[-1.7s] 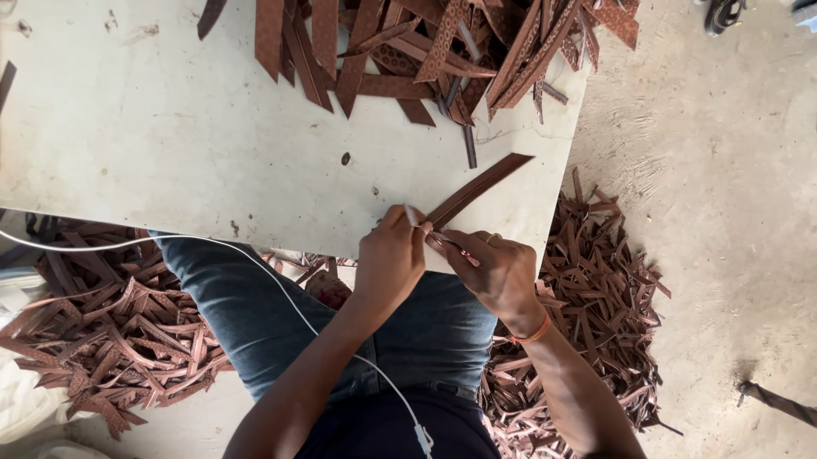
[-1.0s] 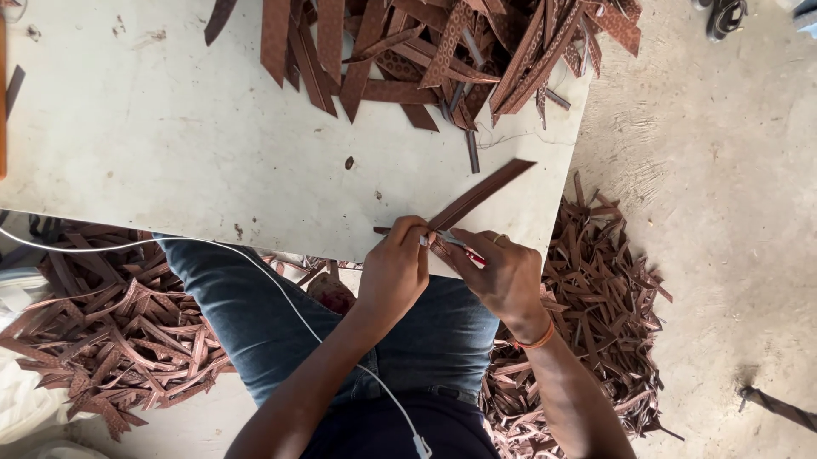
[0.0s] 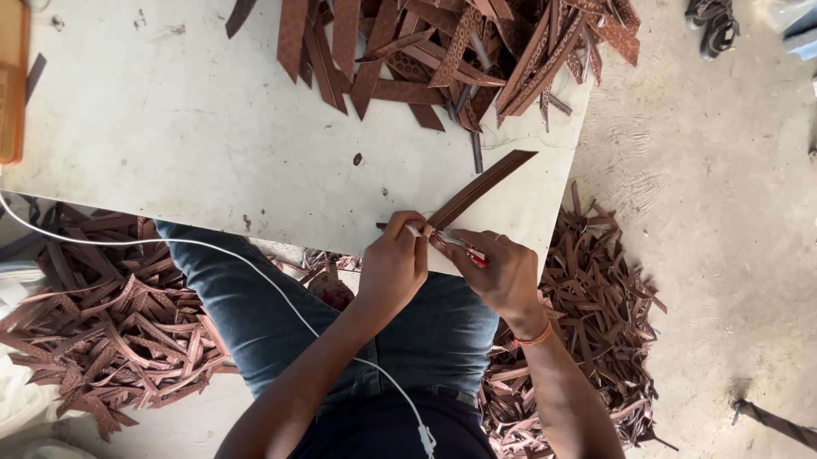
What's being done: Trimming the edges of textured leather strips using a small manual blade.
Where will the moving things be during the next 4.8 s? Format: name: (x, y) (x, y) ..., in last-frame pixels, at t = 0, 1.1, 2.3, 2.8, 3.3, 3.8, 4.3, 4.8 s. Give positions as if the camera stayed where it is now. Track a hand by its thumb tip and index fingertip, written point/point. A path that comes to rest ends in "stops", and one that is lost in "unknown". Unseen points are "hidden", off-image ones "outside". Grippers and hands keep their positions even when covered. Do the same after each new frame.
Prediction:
red-handled thread snips: (467, 250) (459, 246) (456, 240) (452, 238) (453, 241) (451, 242) (449, 240) (460, 257)
thin dark leather strip: (406, 229) (399, 230) (387, 223) (382, 221) (391, 232) (390, 216) (395, 221) (377, 218)
left hand: (428, 231)/(418, 237) (423, 239)/(416, 237) (411, 227)/(412, 234) (409, 221)/(416, 231) (410, 229)/(409, 228) (411, 219)/(410, 218) (415, 224)/(409, 230) (403, 219)/(409, 222)
right hand: (453, 242)/(457, 231) (447, 239)/(451, 232) (444, 239)/(456, 230) (439, 236)/(453, 231) (445, 237)/(457, 234) (437, 241)/(451, 232) (436, 239)/(450, 230) (435, 255)/(457, 229)

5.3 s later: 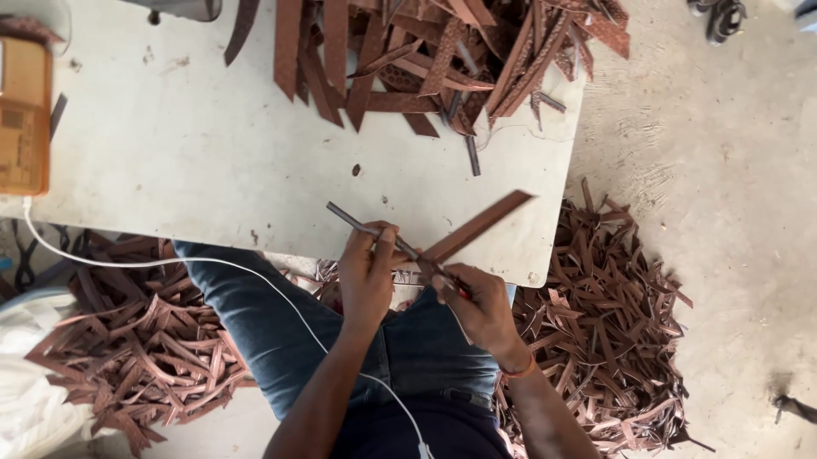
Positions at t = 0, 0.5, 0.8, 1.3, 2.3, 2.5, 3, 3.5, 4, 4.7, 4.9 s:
red-handled thread snips: (454, 284) (450, 251) (436, 241) (436, 236) (441, 262) (453, 280) (459, 297) (247, 423) (392, 311) (536, 200) (439, 181)
brown V-shaped leather strap: (449, 245) (435, 205) (433, 205) (432, 203) (437, 212) (425, 236) (426, 257) outside hidden hidden hidden
brown V-shaped leather strap: hidden hidden hidden hidden hidden hidden hidden hidden hidden (476, 205) (415, 203)
brown V-shaped leather strap: hidden hidden hidden hidden hidden hidden hidden hidden (584, 15) (647, 73) hidden
thin dark leather strip: (366, 229) (376, 203) (374, 199) (378, 203) (359, 216) (347, 231) (254, 298) hidden hidden hidden hidden
left hand: (391, 229)/(397, 228) (391, 217)/(390, 219) (393, 217)/(385, 214) (394, 221)/(384, 223) (378, 225)/(381, 222) (368, 241)/(378, 237) (232, 294)/(254, 291) (380, 265)/(367, 249) (337, 294)/(335, 278) (395, 310)/(393, 303) (416, 315)/(415, 308)
right hand: (442, 280)/(438, 276) (438, 246)/(442, 225) (423, 241)/(431, 224) (421, 235)/(428, 223) (418, 257)/(438, 238) (428, 283)/(432, 267) (421, 299)/(439, 281) (234, 428)/(164, 385) (567, 49)/(568, 40) (528, 196)/(503, 188) (461, 185)/(434, 177)

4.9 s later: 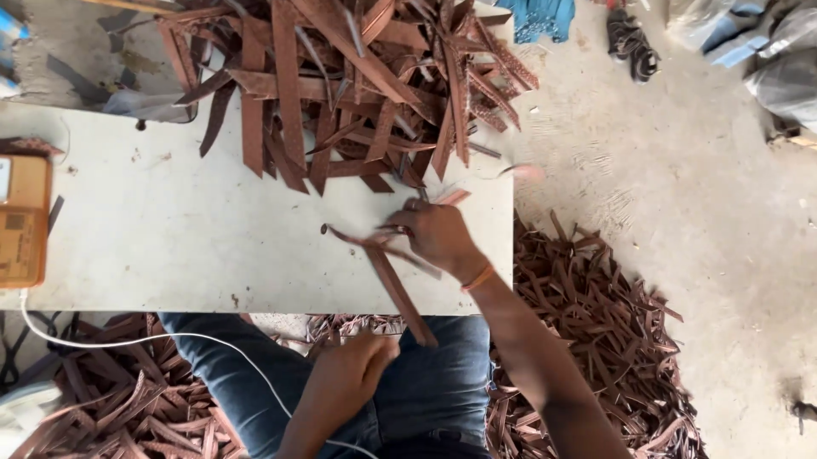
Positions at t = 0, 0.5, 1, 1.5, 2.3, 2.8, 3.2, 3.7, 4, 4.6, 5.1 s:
red-handled thread snips: (398, 229) (436, 265) (431, 275) (420, 291) (412, 277) (404, 274) (414, 281) (411, 276) (402, 274) (411, 280) (413, 281)
brown V-shaped leather strap: (379, 251) (385, 240) (392, 245) (400, 240) (397, 239) (397, 238) (395, 237) (394, 239) (389, 240) stops
thin dark leather strip: hidden (401, 253) (368, 267) (375, 267) hidden hidden (377, 271) (381, 273) (380, 273) (376, 274) (376, 281)
left hand: (389, 354)/(390, 348) (384, 275)/(377, 251) (390, 277)/(384, 259) (392, 266)/(390, 266) (389, 260)/(384, 265) (393, 271)/(387, 269) (382, 258)/(382, 263) (388, 262)/(382, 267) (385, 280)/(383, 271) (379, 263)/(377, 266) (377, 271)/(376, 266)
right hand: (418, 230)/(393, 227) (436, 258)/(421, 247) (405, 279)/(404, 269) (405, 287)/(413, 269) (410, 281)/(412, 268) (409, 273)/(410, 266) (404, 279)/(408, 268) (406, 275)/(409, 263) (402, 268)/(405, 263) (406, 275)/(405, 265) (399, 275)/(400, 265)

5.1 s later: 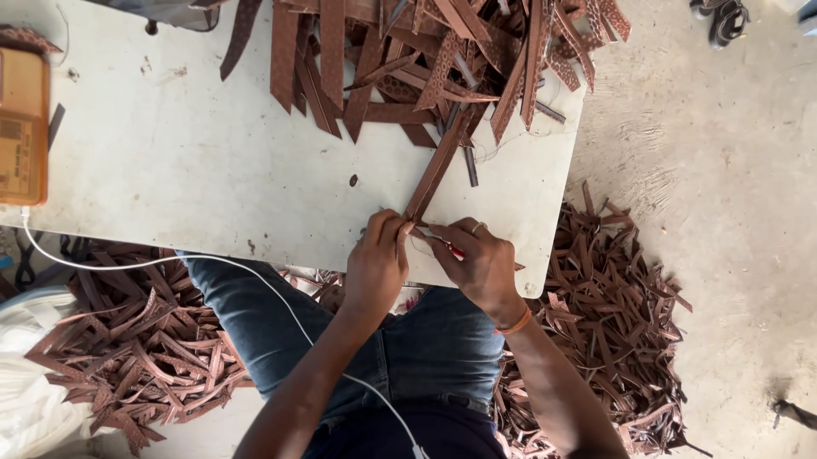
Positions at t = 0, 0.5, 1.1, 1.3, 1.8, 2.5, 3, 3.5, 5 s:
red-handled thread snips: (447, 246) (434, 234) (431, 240) (433, 237) (427, 235) (439, 235) (456, 254) (400, 256) (437, 266)
brown V-shaped leather strap: (421, 199) (415, 196) (423, 197) (413, 194) (414, 195) (424, 194) (436, 212) (79, 410) hidden
thin dark leather strip: (405, 241) (405, 249) (397, 237) (382, 222) (383, 234) (376, 224) (315, 283) hidden hidden
left hand: (408, 230)/(407, 224) (403, 231)/(397, 230) (400, 233)/(397, 228) (384, 223)/(383, 225) (388, 223)/(381, 223) (370, 220)/(373, 219) (335, 285)/(346, 298) (346, 295)/(343, 275) (392, 247)/(385, 238)
right hand: (433, 237)/(435, 226) (427, 234)/(425, 220) (423, 236)/(414, 224) (428, 237)/(429, 222) (417, 236)/(419, 223) (425, 234)/(429, 226) (435, 258)/(448, 238) (381, 239)/(379, 205) (438, 264)/(433, 236)

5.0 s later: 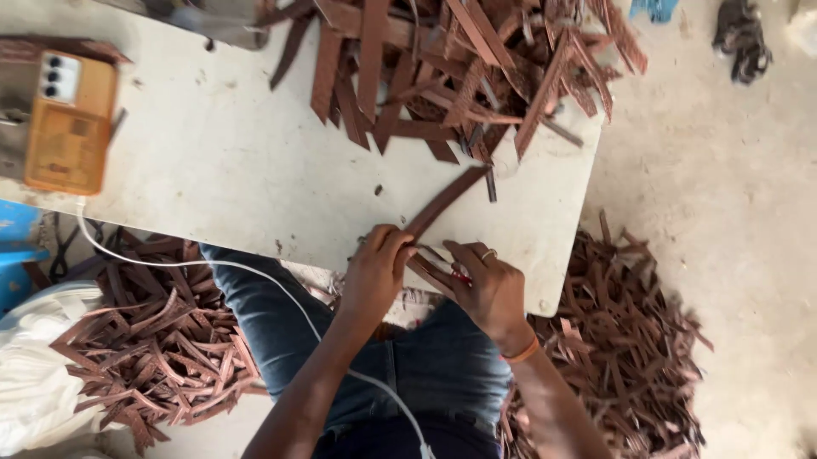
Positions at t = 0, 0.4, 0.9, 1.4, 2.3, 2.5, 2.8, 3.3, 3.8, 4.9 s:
red-handled thread snips: (453, 270) (428, 275) (442, 264) (427, 250) (435, 258) (428, 255) (426, 254) (481, 283) hidden (498, 256)
brown V-shaped leather strap: (424, 221) (423, 224) (420, 220) (419, 216) (418, 221) (418, 221) (417, 221) (487, 243) hidden hidden
thin dark leather strip: (421, 250) (378, 250) (387, 258) (404, 269) (375, 256) (374, 255) (374, 255) (281, 229) hidden hidden
left hand: (412, 250)/(406, 241) (406, 263)/(407, 240) (399, 238)/(399, 235) (408, 243)/(402, 239) (390, 235)/(389, 238) (390, 235)/(390, 238) (390, 236)/(390, 239) (275, 225)/(288, 224) (389, 303)/(386, 292) (377, 179)/(361, 171)
right hand: (454, 269)/(451, 241) (414, 280)/(411, 262) (428, 259)/(434, 237) (423, 249)/(424, 239) (423, 254)/(424, 240) (419, 251)/(420, 241) (415, 252)/(417, 243) (463, 290)/(465, 276) (336, 367)/(316, 331) (466, 262)/(485, 231)

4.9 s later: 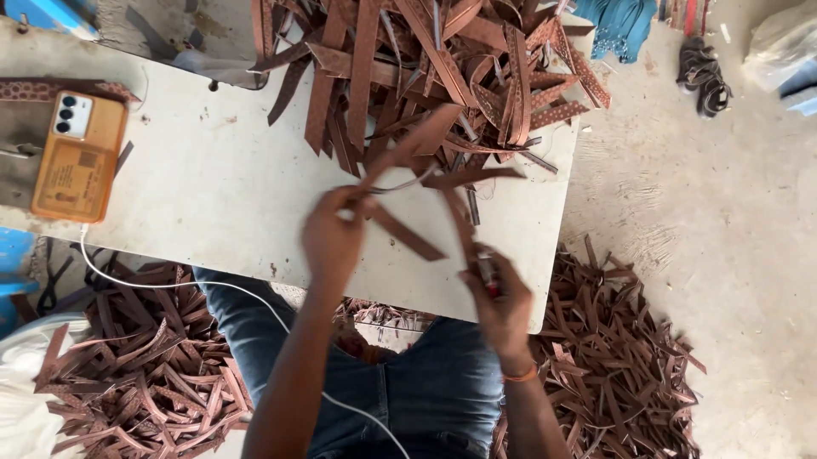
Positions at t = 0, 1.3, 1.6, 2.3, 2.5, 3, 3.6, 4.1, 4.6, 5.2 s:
red-handled thread snips: (488, 272) (433, 289) (434, 278) (421, 289) (438, 278) (439, 286) (429, 281) stops
brown V-shaped leather strap: (373, 189) (356, 251) (394, 267) (413, 247) (412, 245) (412, 244) (412, 242) (411, 241) stops
brown V-shaped leather strap: (449, 187) (466, 104) stops
left hand: (373, 200)/(358, 194) (364, 267)/(352, 244) (374, 294)/(388, 276) (406, 293)/(405, 268) (400, 274)/(401, 264) (392, 271)/(398, 265) (398, 271)/(399, 264) (399, 272)/(399, 265) (385, 263)/(387, 260) (393, 277)/(391, 265)
right hand: (458, 277)/(475, 248) (427, 291)/(418, 261) (430, 280)/(417, 245) (393, 291)/(399, 287) (412, 282)/(427, 251) (422, 287)/(427, 260) (423, 281)/(424, 267) (423, 280)/(425, 266) (420, 277)/(418, 266) (415, 274)/(415, 261)

